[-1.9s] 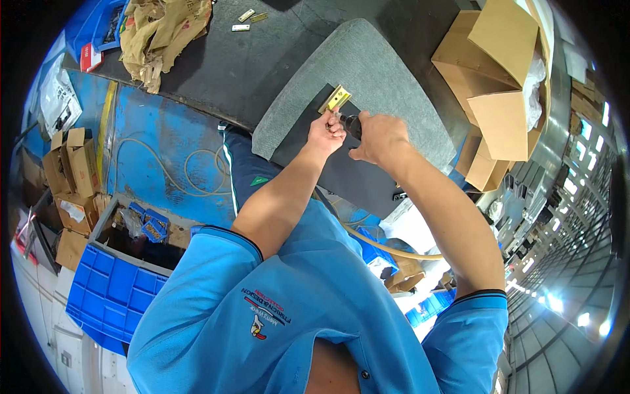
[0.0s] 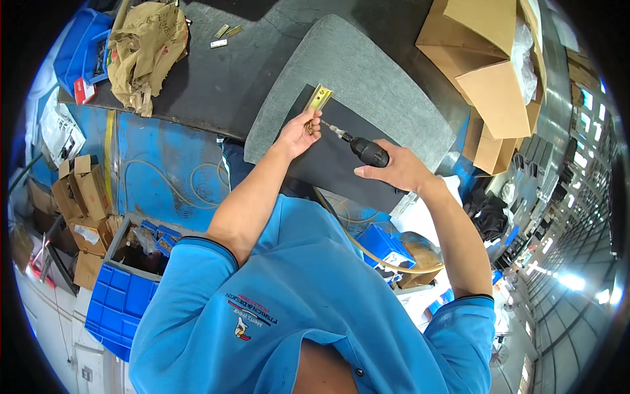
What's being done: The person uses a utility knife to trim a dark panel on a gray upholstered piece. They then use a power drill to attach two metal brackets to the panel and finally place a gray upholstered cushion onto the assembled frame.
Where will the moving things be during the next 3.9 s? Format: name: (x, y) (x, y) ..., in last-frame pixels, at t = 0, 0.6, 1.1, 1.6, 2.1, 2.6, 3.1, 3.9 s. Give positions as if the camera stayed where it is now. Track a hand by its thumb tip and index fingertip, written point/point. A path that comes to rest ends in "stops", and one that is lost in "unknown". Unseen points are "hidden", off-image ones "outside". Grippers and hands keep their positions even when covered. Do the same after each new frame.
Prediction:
black pneumatic drill: (370, 153) (367, 150) (352, 120) (345, 109) (340, 106) (341, 108) (352, 109) (341, 98)
left hand: (311, 108)/(319, 113) (316, 106)/(324, 118) (319, 99)/(329, 97) (325, 102)/(332, 98) (332, 102)/(334, 120) (327, 100)/(332, 113) (337, 96)/(341, 102) (333, 92)/(340, 109)
right hand: (360, 174)/(372, 150) (356, 171)/(372, 149) (345, 145)/(370, 122) (345, 137)/(364, 110) (342, 135)/(361, 111) (343, 139)/(362, 101) (351, 134)/(370, 107) (344, 121)/(359, 97)

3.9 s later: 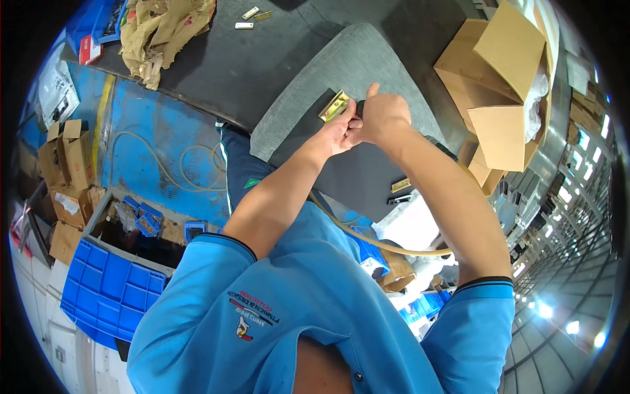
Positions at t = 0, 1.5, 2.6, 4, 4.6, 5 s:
black pneumatic drill: (361, 108) (396, 251) (418, 252) (429, 214) (425, 192) (425, 189)
brass metal bracket: (401, 185) (405, 190) (442, 249) (404, 193) (402, 176) (403, 177)
left hand: (353, 100)/(356, 118) (382, 173)/(376, 167) (427, 229)/(424, 221) (397, 188)/(392, 188) (398, 174)/(390, 170) (399, 174)/(388, 168)
right hand: (360, 132)/(378, 111) (394, 256)/(387, 254) (412, 264)/(414, 248) (424, 229)/(434, 215) (422, 210)/(430, 198) (424, 208)/(429, 199)

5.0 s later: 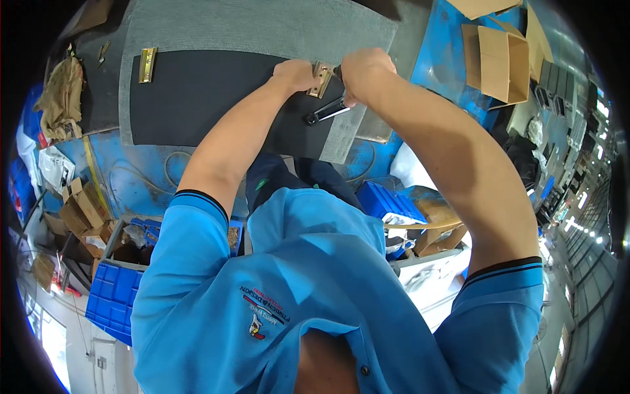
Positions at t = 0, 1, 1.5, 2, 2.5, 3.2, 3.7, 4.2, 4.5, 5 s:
black pneumatic drill: (341, 73) (339, 72) (364, 106) (362, 128) (369, 131) (363, 121) (348, 105) (337, 98) (336, 97) (354, 99)
left hand: (319, 80)/(303, 81) (316, 80)/(306, 79) (295, 86)/(303, 87) (299, 86)/(309, 96) (307, 92)/(317, 100) (318, 89)/(331, 89) (322, 89)/(331, 84) (327, 91)/(329, 110) (324, 91)/(328, 112) (323, 96)/(333, 101)
right hand: (357, 105)/(365, 88) (355, 105)/(361, 81) (358, 136)/(374, 104) (354, 156)/(365, 124) (360, 160)/(374, 130) (359, 151)/(379, 116) (353, 133)/(369, 104) (349, 122)/(357, 89) (346, 114)/(356, 80) (347, 129)/(374, 96)

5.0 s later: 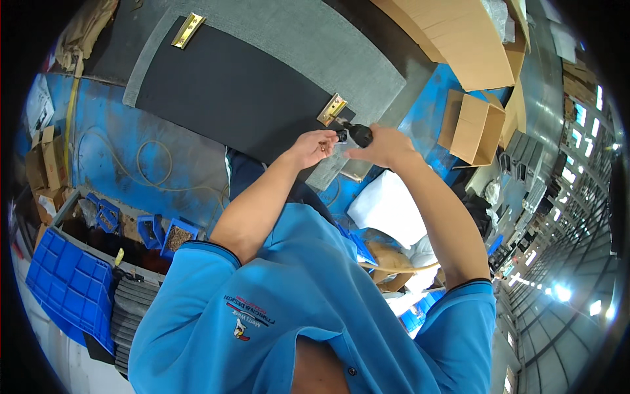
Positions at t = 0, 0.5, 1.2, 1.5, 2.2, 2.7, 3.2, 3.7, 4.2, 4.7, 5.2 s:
black pneumatic drill: (360, 135) (369, 166) (370, 161) (366, 137) (358, 124) (355, 121) (354, 120) (365, 120) (360, 114) (360, 187) (361, 190)
black mounting bracket: (341, 137) (341, 137) (341, 137) (341, 137) (341, 137) hidden hidden hidden hidden (335, 143) (381, 171)
left hand: (327, 125)/(335, 132) (318, 118)/(326, 126) (331, 121)/(334, 131) (330, 108)/(340, 109) (335, 110)/(340, 109) (345, 111)/(342, 128) (345, 109)/(342, 126) (348, 105)/(356, 112) (350, 104)/(347, 122) (324, 148)/(316, 142) (334, 152)/(337, 150)
right hand: (350, 159)/(375, 137) (359, 183)/(370, 166) (361, 185)/(379, 155) (360, 162)/(379, 137) (359, 151)/(373, 126) (355, 149)/(372, 123) (354, 150)/(376, 111) (359, 143)/(379, 124) (355, 138)/(379, 118) (355, 193)/(356, 194) (353, 204)/(354, 190)

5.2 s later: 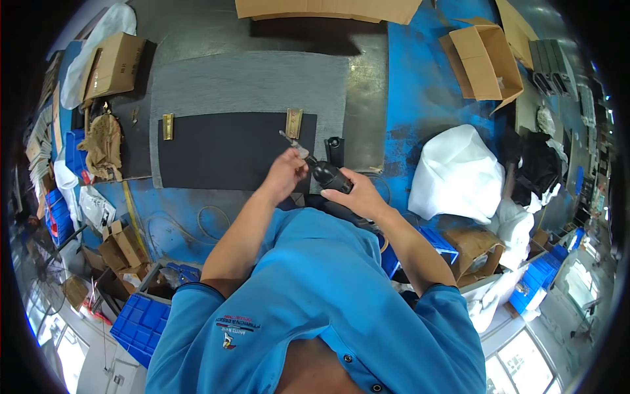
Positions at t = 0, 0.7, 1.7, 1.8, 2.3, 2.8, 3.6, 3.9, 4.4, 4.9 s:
black pneumatic drill: (333, 178) (337, 187) (357, 173) (368, 176) (363, 170) (367, 157) (348, 135) (346, 134) (337, 132) (336, 133)
black mounting bracket: (335, 152) (335, 152) (313, 147) (309, 146) (312, 150) (332, 161) (334, 146) stops
left hand: (305, 158)/(308, 155) (318, 143)/(318, 138) (321, 148)/(321, 156) (311, 147)/(309, 154) (313, 148)/(308, 158) (335, 160)/(328, 165) (338, 144)/(334, 152) (336, 146)/(325, 147) (330, 143)/(321, 145) (332, 143)/(323, 146)
right hand: (325, 195)/(330, 182) (332, 210)/(333, 191) (349, 199)/(354, 163) (360, 201)/(365, 162) (355, 196)/(361, 161) (372, 185)/(374, 147) (357, 157)/(360, 131) (357, 152)/(361, 138) (352, 156)/(359, 138) (352, 156)/(358, 138)

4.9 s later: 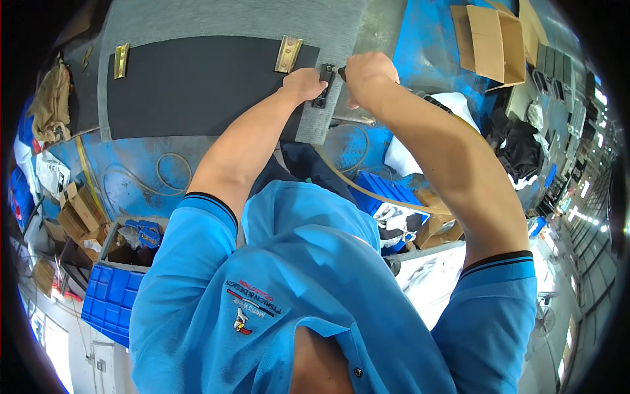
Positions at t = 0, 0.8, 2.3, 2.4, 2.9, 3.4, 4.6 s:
black pneumatic drill: (344, 74) (364, 118) (355, 142) (355, 140) (346, 128) (340, 123) (359, 117)
left hand: (326, 84)/(313, 86) (300, 93)/(303, 89) (323, 104)/(334, 106) (325, 106)/(336, 106) (322, 104)/(332, 103) (324, 104)/(333, 105) (338, 97)/(350, 101)
right hand: (360, 104)/(371, 84) (354, 143)/(365, 117) (338, 163)/(366, 144) (338, 160)/(367, 144) (328, 150)/(346, 135) (327, 150)/(357, 131) (344, 135)/(363, 120)

